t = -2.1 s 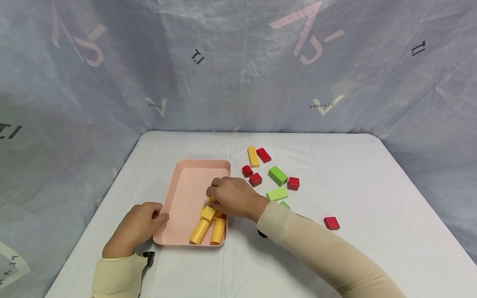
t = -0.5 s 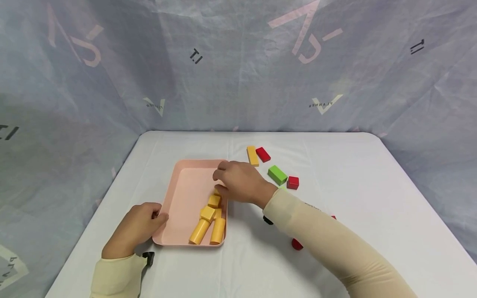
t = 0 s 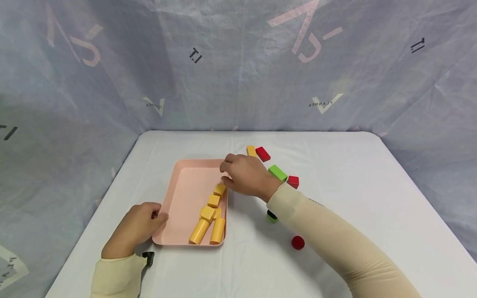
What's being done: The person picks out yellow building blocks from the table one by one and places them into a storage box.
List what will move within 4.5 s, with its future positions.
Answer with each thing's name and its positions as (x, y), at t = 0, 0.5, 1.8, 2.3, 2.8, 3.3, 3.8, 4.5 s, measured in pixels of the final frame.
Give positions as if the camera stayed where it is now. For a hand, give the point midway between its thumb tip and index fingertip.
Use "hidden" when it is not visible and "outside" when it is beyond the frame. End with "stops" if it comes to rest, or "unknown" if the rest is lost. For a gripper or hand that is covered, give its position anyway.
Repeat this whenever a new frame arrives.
right hand: (223, 178) (227, 172) (241, 165) (243, 162) (247, 159) stops

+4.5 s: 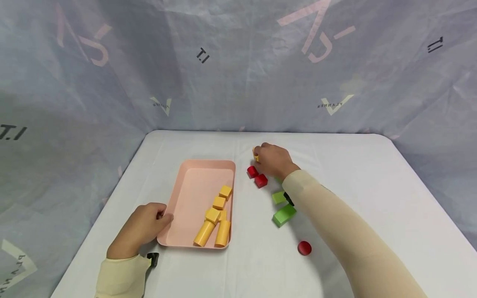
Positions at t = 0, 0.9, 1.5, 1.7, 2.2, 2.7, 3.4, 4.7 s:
flat yellow rectangular block: (256, 156) (257, 154) (256, 155) (254, 156) (254, 156) (254, 155) (254, 154) (244, 156)

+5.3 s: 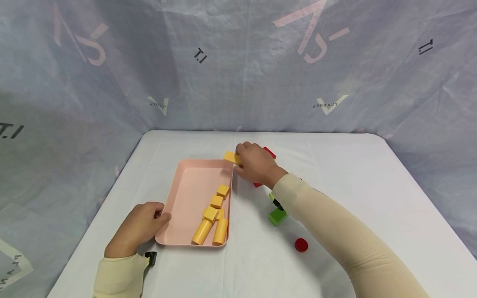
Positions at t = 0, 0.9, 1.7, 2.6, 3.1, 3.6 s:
flat yellow rectangular block: (233, 158) (224, 167) (218, 177) (213, 186) (214, 190) hidden
right hand: (238, 162) (229, 171) (222, 179) (218, 189) (219, 191) unknown

